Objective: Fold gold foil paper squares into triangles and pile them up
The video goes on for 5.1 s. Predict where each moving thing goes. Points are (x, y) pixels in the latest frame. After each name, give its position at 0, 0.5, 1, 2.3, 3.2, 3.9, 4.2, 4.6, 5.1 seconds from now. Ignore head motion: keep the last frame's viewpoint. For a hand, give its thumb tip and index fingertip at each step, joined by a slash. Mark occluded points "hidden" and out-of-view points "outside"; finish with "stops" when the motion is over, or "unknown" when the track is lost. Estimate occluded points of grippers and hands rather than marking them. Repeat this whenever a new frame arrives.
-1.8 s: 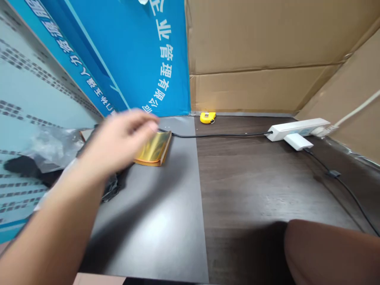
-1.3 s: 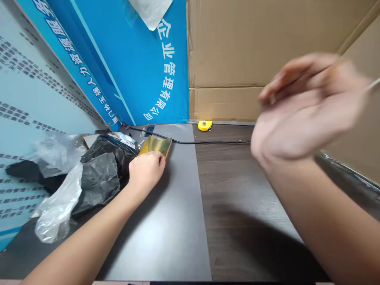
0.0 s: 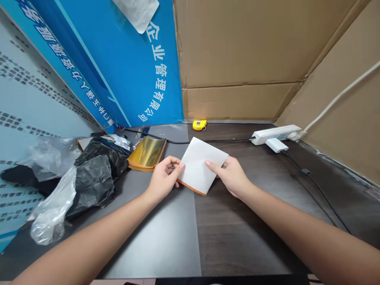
gold foil paper sheet with white back: (201, 165) (206, 182) (205, 170) (199, 171) (196, 177) (203, 184) (202, 185) (203, 186) (203, 190)
left hand: (188, 163)/(182, 167) (189, 173)/(191, 167) (194, 181)/(194, 168) (194, 187)/(193, 183) (187, 167)/(183, 155) (190, 170)/(188, 163) (189, 169)/(188, 167) stops
right hand: (204, 161)/(204, 156) (208, 169)/(204, 153) (208, 165)/(206, 166) (201, 170)/(208, 175) (188, 167)/(191, 157) (192, 174)/(194, 164) (192, 175)/(193, 165) (191, 175)/(193, 165) (191, 168)/(194, 165)

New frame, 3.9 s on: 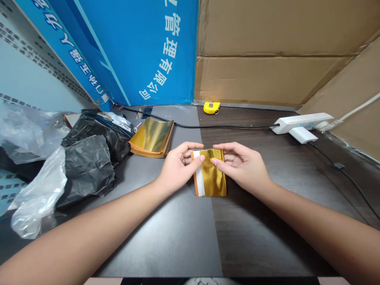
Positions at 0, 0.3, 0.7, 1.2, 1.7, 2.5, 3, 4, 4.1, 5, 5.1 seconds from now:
gold foil paper sheet with white back: (210, 173) (209, 174) (210, 175) (210, 179) (211, 182) (209, 170) (204, 164) (204, 172) (205, 173) stops
left hand: (209, 158)/(203, 149) (208, 156)/(203, 154) (208, 155)/(203, 156) (209, 156)/(203, 157) (211, 158)/(203, 160) (203, 150)/(197, 153) (193, 146)/(191, 149) (194, 157)/(197, 157) (200, 163)/(203, 165) (202, 181)/(201, 176) (202, 181)/(201, 176)
right hand: (211, 162)/(211, 150) (210, 164)/(210, 151) (209, 164)/(210, 152) (211, 155)/(210, 152) (214, 151)/(220, 163) (209, 161)/(218, 168) (205, 172)/(218, 176) (214, 177)/(207, 166) (213, 177)/(206, 167) (221, 195)/(204, 159) (224, 199)/(204, 165)

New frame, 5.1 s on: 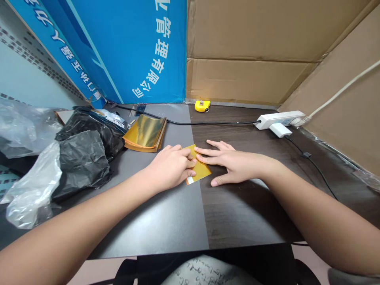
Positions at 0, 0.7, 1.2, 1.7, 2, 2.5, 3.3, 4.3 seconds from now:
gold foil paper sheet with white back: (198, 166) (197, 165) (197, 166) (197, 155) (194, 154) (195, 154) stops
left hand: (193, 172)/(192, 168) (193, 173)/(194, 169) (192, 175)/(196, 170) (193, 165)/(192, 152) (189, 158)/(189, 142) (189, 159)/(186, 149) (184, 160)/(185, 161) (186, 177)/(196, 167)
right hand: (211, 186)/(194, 158) (208, 167)/(200, 161) (207, 176)/(196, 150) (201, 165)/(209, 164) (200, 164)/(205, 159) (202, 165)/(204, 151) (205, 160)/(206, 160) (211, 156)/(198, 153)

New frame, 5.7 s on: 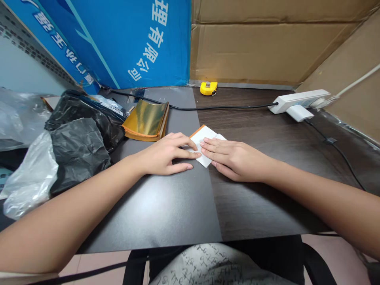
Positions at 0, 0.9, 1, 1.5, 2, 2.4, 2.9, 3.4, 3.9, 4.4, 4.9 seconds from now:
left hand: (193, 168)/(201, 159) (193, 170)/(197, 159) (193, 170)/(197, 159) (193, 169)/(196, 159) (193, 170)/(198, 159) (194, 169)/(197, 162) (195, 168)/(197, 164) (196, 166)/(196, 165) (196, 167)/(197, 165) (194, 164)/(197, 162) (193, 165)/(197, 158)
right hand: (214, 162)/(200, 152) (210, 166)/(198, 157) (210, 166)/(198, 157) (209, 167)/(197, 156) (209, 167)/(198, 156) (208, 167)/(199, 153) (207, 166)/(199, 149) (206, 164)/(205, 143) (212, 149)/(212, 131) (209, 162)/(198, 146) (204, 174)/(197, 148)

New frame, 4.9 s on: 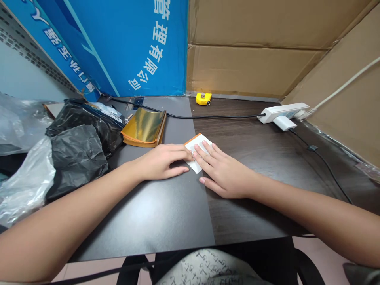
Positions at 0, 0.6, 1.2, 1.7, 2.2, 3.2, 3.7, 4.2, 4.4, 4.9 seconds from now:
left hand: (188, 170)/(192, 164) (189, 162)/(184, 162) (188, 162)/(190, 157) (192, 172)/(191, 162) (188, 157)/(193, 159) (198, 172)/(207, 165) stops
right hand: (199, 179)/(192, 154) (206, 158)/(201, 157) (205, 158)/(203, 157) (203, 162)/(195, 155) (203, 161)/(200, 160) (212, 164)/(206, 161) stops

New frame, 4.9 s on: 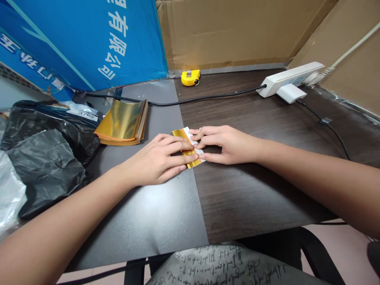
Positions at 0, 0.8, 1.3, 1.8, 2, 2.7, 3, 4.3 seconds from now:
gold foil paper sheet with white back: (189, 147) (188, 148) (188, 148) (188, 148) (187, 149) (187, 149) (186, 148) (188, 161)
left hand: (184, 167)/(199, 159) (184, 168)/(197, 160) (182, 172)/(192, 166) (183, 180)/(190, 174) (182, 171)/(187, 169) (172, 140)/(171, 140) (171, 138)/(173, 132) (182, 156)/(177, 154)
right hand: (201, 156)/(196, 153) (199, 158)/(186, 150) (196, 160)/(186, 156) (196, 160)/(188, 156) (196, 160)/(187, 156) (196, 160)/(188, 154) (195, 160)/(187, 154) (196, 156)/(196, 156)

